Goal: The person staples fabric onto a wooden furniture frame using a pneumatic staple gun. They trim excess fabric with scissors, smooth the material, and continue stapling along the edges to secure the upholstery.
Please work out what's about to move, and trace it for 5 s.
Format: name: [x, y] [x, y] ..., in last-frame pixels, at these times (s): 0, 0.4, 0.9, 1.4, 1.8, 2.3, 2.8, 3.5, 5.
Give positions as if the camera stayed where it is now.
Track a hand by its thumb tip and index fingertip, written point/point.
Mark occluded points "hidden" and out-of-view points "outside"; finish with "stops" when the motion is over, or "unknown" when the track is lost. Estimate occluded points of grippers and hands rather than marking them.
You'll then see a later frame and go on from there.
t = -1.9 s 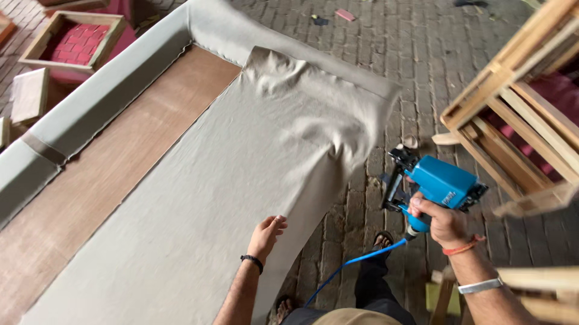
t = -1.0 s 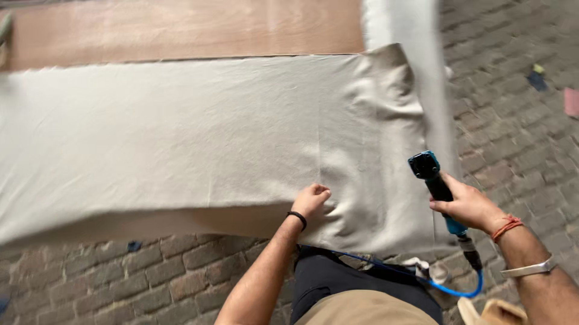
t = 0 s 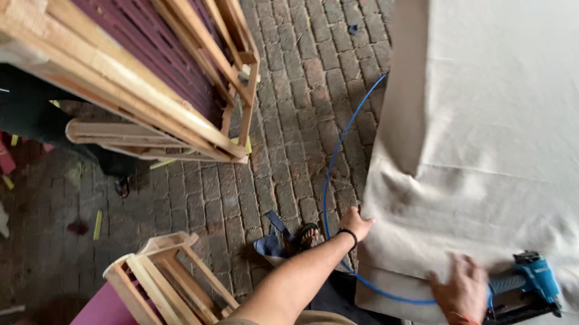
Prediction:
beige upholstery fabric: [479, 144] [507, 161] [489, 180] [487, 184] [492, 176] [468, 174] [457, 183] [453, 193] [489, 161]
left hand: [380, 216]/[360, 208] [374, 202]/[360, 208] [356, 207]/[346, 217] [353, 212]/[347, 219] [351, 216]/[345, 223] [353, 223]/[350, 226] [356, 222]/[357, 222] [359, 222]/[370, 226] [374, 227]/[400, 231]
right hand: [432, 274]/[455, 253] [401, 255]/[395, 242] [395, 262]/[395, 240] [403, 257]/[401, 255] [447, 202]/[461, 187] [356, 203]/[358, 177] [364, 209]/[358, 193] [362, 215]/[366, 183] [451, 249]/[479, 257]

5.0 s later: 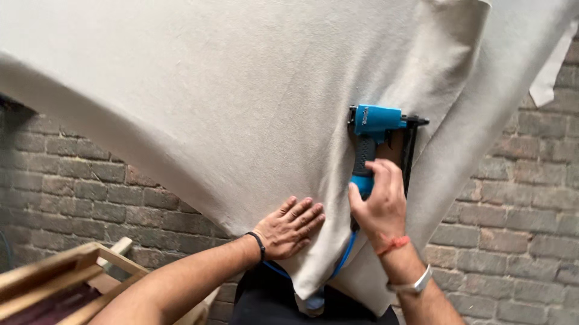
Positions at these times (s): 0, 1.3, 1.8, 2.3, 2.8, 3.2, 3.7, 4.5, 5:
blue pneumatic staple gun: [375, 144] [375, 144] [375, 144] [375, 144] outside [276, 287] [269, 273] [260, 274] [246, 272]
beige upholstery fabric: [262, 104] [224, 106] [259, 80] [240, 78] [240, 78] [240, 78] [240, 78] [240, 78] [218, 90]
blue air hose: [346, 255] [346, 255] [346, 255] [346, 255] [228, 324] [170, 211] [166, 215] [119, 226] [172, 193]
left hand: [308, 241]/[322, 213] [305, 249]/[328, 222] [301, 256]/[335, 246] [304, 250]/[334, 244] [304, 248]/[334, 243] [302, 237]/[331, 235] [303, 239]/[328, 239] [293, 255]/[326, 247] [232, 205]/[238, 211]
right hand: [353, 186]/[370, 165] [311, 258]/[320, 259] [322, 254]/[317, 259] [379, 196]/[412, 193] [332, 302]/[356, 293] [288, 279]/[278, 284] [282, 264]/[274, 272] [270, 271]/[264, 262] [246, 245]/[257, 247]

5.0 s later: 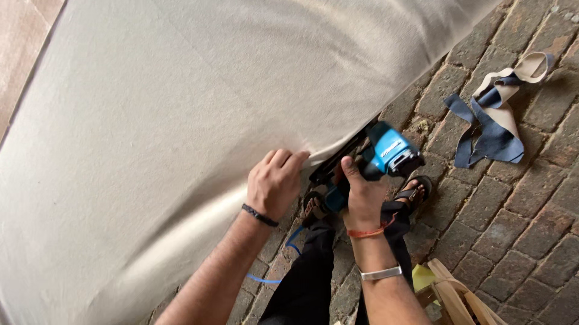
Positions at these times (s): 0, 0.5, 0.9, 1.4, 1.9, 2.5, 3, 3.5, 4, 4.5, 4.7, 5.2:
blue pneumatic staple gun: [371, 161] [377, 157] [365, 152] [369, 179] [352, 195] [356, 191] [380, 167] [374, 171] [359, 182] [363, 179] [361, 180] [398, 154]
beige upholstery fabric: [181, 126] [180, 134] [186, 115] stops
blue air hose: [291, 246] [277, 277] [269, 289] [311, 307] [288, 278] [291, 278] [297, 274] [300, 272] [301, 272] [303, 270] [303, 270] [309, 265]
left hand: [297, 161]/[304, 155] [317, 177]/[318, 172] [343, 147]/[309, 97] [318, 141]/[325, 105] [317, 140]/[326, 107] [315, 140]/[324, 105] [348, 120]/[353, 76] [340, 117]/[349, 78] [324, 134]/[337, 98] [321, 135]/[336, 99] [320, 134]/[336, 99] [372, 99]/[365, 49]
right hand: [347, 159]/[359, 151] [345, 156]/[355, 150] [336, 148]/[327, 134] [364, 179]/[362, 180] [367, 193]/[355, 192] [371, 187]/[351, 184] [394, 164]/[372, 161] [387, 162]/[370, 160] [373, 177]/[353, 174] [377, 175]/[355, 172] [377, 177]/[357, 174] [412, 154]/[395, 152]

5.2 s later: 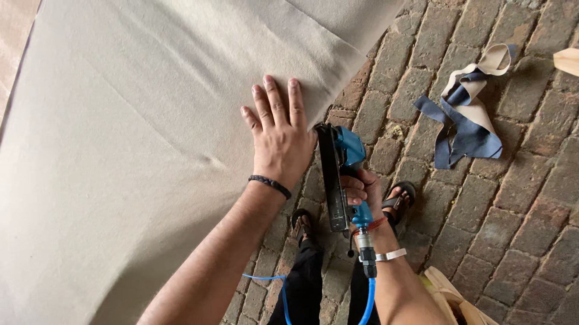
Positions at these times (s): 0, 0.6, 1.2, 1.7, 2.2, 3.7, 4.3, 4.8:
blue pneumatic staple gun: [342, 175] [335, 176] [354, 189] [194, 248] outside outside outside outside
blue air hose: [284, 291] [289, 286] outside outside outside outside outside outside
left hand: [307, 125]/[288, 81] [294, 119]/[286, 83] [270, 187]/[243, 148] [166, 309]/[111, 256] outside outside outside outside
right hand: [363, 171]/[345, 171] [354, 170]/[331, 167] [368, 206]/[346, 190] [212, 249]/[203, 229] [73, 319]/[67, 312] outside outside outside

